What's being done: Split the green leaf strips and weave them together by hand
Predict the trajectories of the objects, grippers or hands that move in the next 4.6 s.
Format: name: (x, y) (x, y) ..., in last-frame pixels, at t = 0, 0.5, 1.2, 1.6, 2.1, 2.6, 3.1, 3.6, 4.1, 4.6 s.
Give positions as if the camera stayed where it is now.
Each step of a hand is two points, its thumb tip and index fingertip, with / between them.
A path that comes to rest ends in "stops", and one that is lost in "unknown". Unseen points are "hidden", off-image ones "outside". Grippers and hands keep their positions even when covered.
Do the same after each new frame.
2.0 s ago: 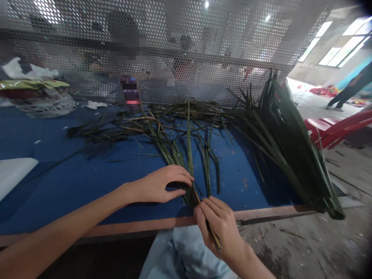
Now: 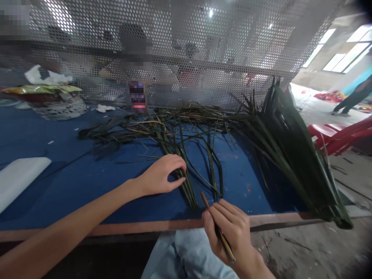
yellow and black craft knife: (218, 228) (211, 171) (243, 176) (226, 174) (200, 164) (198, 170) (198, 171) (199, 172) (200, 173) (203, 176)
long green palm leaf: (182, 175) (180, 171) (179, 169) (178, 166) (178, 172) (180, 173) stops
thin green leaf strip: (199, 175) (197, 141) (222, 152) (222, 162) (223, 178) stops
left hand: (185, 177)/(186, 174) (177, 158)/(177, 155) (174, 156)/(176, 154) (178, 155)/(181, 150) (177, 161)/(179, 153) (179, 162)/(179, 153) stops
right hand: (207, 213)/(209, 229) (200, 176)/(204, 178) (240, 175)/(239, 179) (219, 166)/(214, 168) (191, 158)/(192, 166) (190, 166)/(190, 172) (189, 166)/(192, 175) (191, 167)/(193, 177) (191, 169)/(194, 179) (194, 170)/(197, 182)

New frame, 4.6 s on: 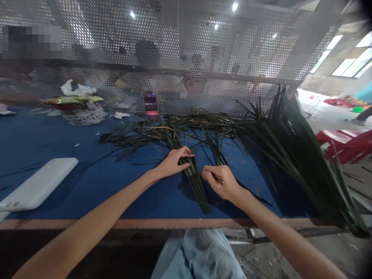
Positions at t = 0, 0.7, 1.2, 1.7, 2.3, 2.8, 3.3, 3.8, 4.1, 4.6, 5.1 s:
yellow and black craft knife: (214, 177) (216, 183) (220, 191) (223, 200) (231, 214) (237, 232) (242, 201) (230, 170) (232, 172) (206, 177) (204, 179)
thin green leaf strip: hidden hidden hidden (197, 172) (199, 174) (200, 175) (208, 176) (211, 157) (203, 158) stops
left hand: (192, 165)/(192, 156) (193, 166)/(192, 156) (192, 165)/(193, 156) (192, 165)/(192, 156) (193, 165)/(192, 155) (193, 165)/(192, 155) (188, 157)/(192, 152) (188, 162)/(190, 162) stops
right hand: (206, 171)/(209, 183) (208, 178)/(212, 189) (211, 185)/(214, 196) (212, 193)/(216, 205) (218, 206)/(220, 217) (227, 226)/(228, 237) (230, 203)/(225, 204) (228, 175)/(225, 175) (226, 169)/(224, 164) (198, 175)/(196, 176) (198, 176)/(195, 178)

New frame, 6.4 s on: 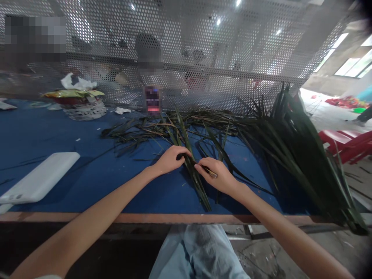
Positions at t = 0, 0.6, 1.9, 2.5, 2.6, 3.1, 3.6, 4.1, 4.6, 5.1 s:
yellow and black craft knife: (208, 170) (210, 166) (211, 171) (214, 176) (214, 176) (218, 182) (221, 188) (225, 194) (229, 203) (235, 214)
right hand: (197, 166)/(202, 174) (199, 162)/(204, 172) (200, 167)/(209, 177) (202, 171)/(211, 182) (202, 171)/(212, 182) (205, 176)/(216, 188) (208, 181)/(219, 193) (212, 187)/(223, 199) (216, 195)/(227, 208) (221, 205)/(231, 220)

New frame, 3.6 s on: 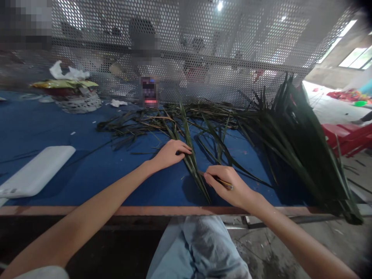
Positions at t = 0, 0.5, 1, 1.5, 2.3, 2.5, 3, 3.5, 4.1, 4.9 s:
yellow and black craft knife: (220, 181) (224, 187) (228, 196) (233, 206) (251, 236) (249, 225) (207, 164) (199, 164) (204, 162) (206, 155)
long green palm leaf: (190, 164) (190, 165) (190, 164) (190, 164) (190, 163) (190, 161) (188, 155) (190, 153) stops
left hand: (184, 153)/(193, 155) (184, 153)/(194, 155) (184, 153)/(194, 155) (184, 153)/(194, 155) (184, 152)/(196, 152) (179, 146)/(190, 149) (168, 142)/(180, 134) (181, 147)/(186, 143) (183, 146)/(188, 144) (182, 140)/(174, 146)
right hand: (206, 174)/(218, 186) (210, 180)/(222, 191) (214, 188)/(225, 201) (220, 198)/(229, 212) (236, 228)/(242, 245) (233, 216)/(243, 233) (196, 160)/(203, 168) (191, 162)/(192, 165) (196, 161)/(196, 163) (200, 154)/(197, 153)

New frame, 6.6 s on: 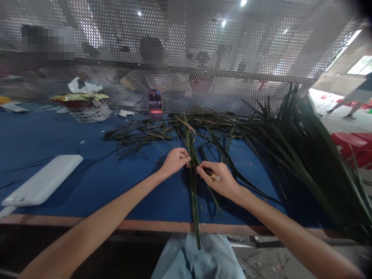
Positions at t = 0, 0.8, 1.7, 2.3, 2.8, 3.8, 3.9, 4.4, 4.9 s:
yellow and black craft knife: (210, 173) (207, 178) (204, 183) (205, 190) (208, 197) (213, 208) (212, 206) (233, 158) (224, 150)
long green palm leaf: (193, 177) (193, 178) (194, 179) (194, 178) (195, 179) (196, 180) (195, 179) (196, 155) (201, 154)
left hand: (191, 158)/(189, 161) (192, 159)/(190, 162) (193, 164)/(197, 165) (194, 165)/(198, 166) (193, 165)/(198, 166) (194, 158)/(186, 159) (195, 164)/(185, 167) (194, 144)/(190, 143) (204, 151)/(206, 153)
right hand: (198, 169)/(198, 175) (199, 174)/(199, 180) (196, 177)/(197, 183) (197, 183)/(198, 188) (199, 188)/(199, 194) (202, 200)/(200, 201) (201, 200)/(201, 201) (218, 158)/(218, 162) (208, 142)/(210, 153)

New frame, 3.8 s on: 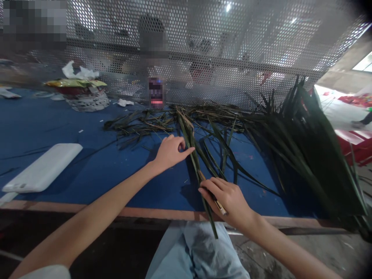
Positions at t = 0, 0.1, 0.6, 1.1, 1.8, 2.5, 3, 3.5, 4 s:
yellow and black craft knife: (213, 198) (213, 195) (236, 150) (227, 141) (233, 140) (229, 143) (229, 143) (228, 145) (227, 146)
long green palm leaf: (197, 170) (196, 170) (198, 146) (203, 145) (209, 145) (208, 146) (208, 146) (208, 149) (208, 149)
left hand: (195, 149)/(187, 151) (196, 156)/(186, 159) (196, 135)/(192, 134) (206, 142)/(208, 144) (209, 147)/(206, 148) (211, 146)/(208, 148) (211, 145)/(209, 141) (210, 150)/(207, 143) (210, 149)/(207, 148)
right hand: (203, 190)/(201, 191) (202, 190)/(202, 191) (221, 149)/(220, 153) (212, 133)/(213, 144) (219, 133)/(213, 139) (213, 140)/(207, 142) (212, 140)/(206, 141) (210, 143)/(208, 145) (210, 145)/(209, 148)

